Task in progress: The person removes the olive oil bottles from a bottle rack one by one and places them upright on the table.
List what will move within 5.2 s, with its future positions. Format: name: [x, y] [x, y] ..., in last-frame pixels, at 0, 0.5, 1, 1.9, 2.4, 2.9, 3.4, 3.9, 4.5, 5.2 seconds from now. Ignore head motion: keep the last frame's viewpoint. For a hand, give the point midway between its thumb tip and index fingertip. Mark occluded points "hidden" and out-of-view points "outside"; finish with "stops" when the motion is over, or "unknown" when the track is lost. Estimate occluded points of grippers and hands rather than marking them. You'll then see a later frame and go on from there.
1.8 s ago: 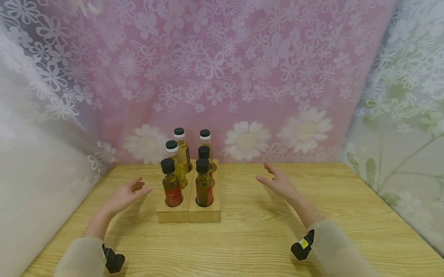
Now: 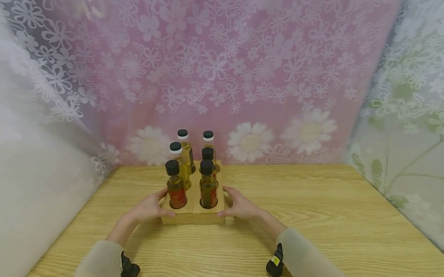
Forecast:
wooden bottle rack: [194, 199] [203, 201] [218, 203] [227, 206] stops
pale yellow oil bottle with white collar: [210, 151] [219, 151] [232, 153] [240, 155] [240, 155] [240, 155] [240, 155] [243, 154] [258, 144] [288, 164]
dark olive oil bottle with red label: [210, 167] [219, 165] [233, 166] [240, 175] stops
dark olive oil bottle with red label: [208, 189] [218, 190] [233, 193] [244, 196] stops
pale yellow oil bottle with white collar: [187, 152] [196, 153] [208, 154] [216, 155] stops
left hand: [179, 198] [187, 200] [200, 202] [209, 205] [208, 207] stops
right hand: [224, 198] [234, 201] [248, 204] [260, 203] [264, 172] [253, 160] [248, 157] [249, 156] [261, 142] [293, 155]

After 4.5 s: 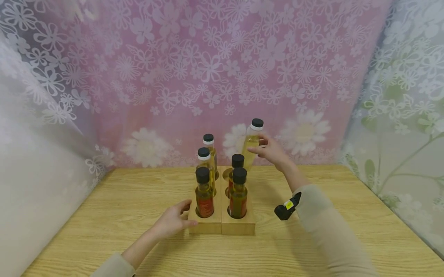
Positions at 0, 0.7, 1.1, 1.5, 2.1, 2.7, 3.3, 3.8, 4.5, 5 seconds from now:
pale yellow oil bottle with white collar: [252, 145] [281, 165] [292, 167] [299, 167] [304, 168] stops
right hand: [255, 143] [287, 155] [299, 158] [304, 159] [308, 158] [318, 162] [300, 163] [274, 167] [246, 175] [242, 177]

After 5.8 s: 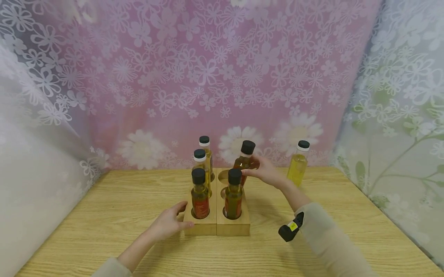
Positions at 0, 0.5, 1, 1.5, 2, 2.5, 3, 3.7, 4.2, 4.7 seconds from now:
dark olive oil bottle with red label: [242, 165] [260, 167] [282, 175] [301, 183] [313, 186] stops
right hand: [246, 166] [264, 161] [286, 167] [305, 174] [317, 178] [317, 178] [318, 181] [330, 188] [312, 184] [288, 182]

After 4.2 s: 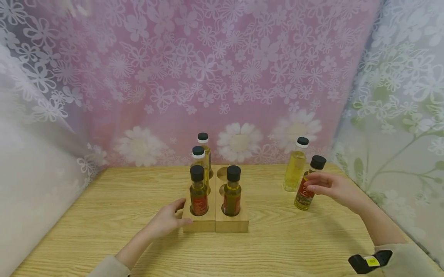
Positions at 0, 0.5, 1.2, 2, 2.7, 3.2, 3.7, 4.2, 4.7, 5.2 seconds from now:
dark olive oil bottle with red label: [232, 194] [232, 194] [232, 194] [232, 194] [234, 194] [238, 186] [250, 182] [271, 183] [293, 190] [309, 199]
right hand: [311, 181] [287, 179] [262, 181] [238, 189] [236, 191] [244, 178] [255, 175] [277, 177] [297, 180] [314, 191]

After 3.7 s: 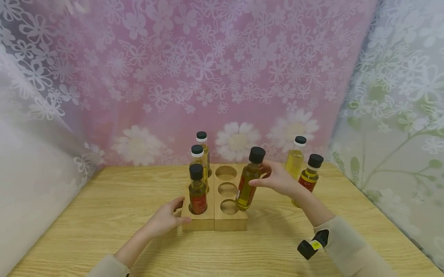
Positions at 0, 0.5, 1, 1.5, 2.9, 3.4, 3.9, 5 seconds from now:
dark olive oil bottle with red label: [249, 181] [269, 182] [291, 188] [307, 197] [324, 200] stops
right hand: [254, 173] [276, 175] [295, 179] [312, 189] [335, 194] [345, 195] [322, 190] [257, 163]

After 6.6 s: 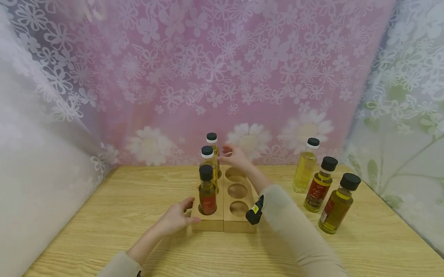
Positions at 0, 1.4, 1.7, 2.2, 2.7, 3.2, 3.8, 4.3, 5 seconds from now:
pale yellow oil bottle with white collar: [214, 155] [219, 153] [221, 148] [242, 145] [265, 149] [268, 165] stops
right hand: [224, 152] [223, 150] [226, 144] [249, 137] [272, 143] [275, 154] [274, 156] [277, 158] [268, 157]

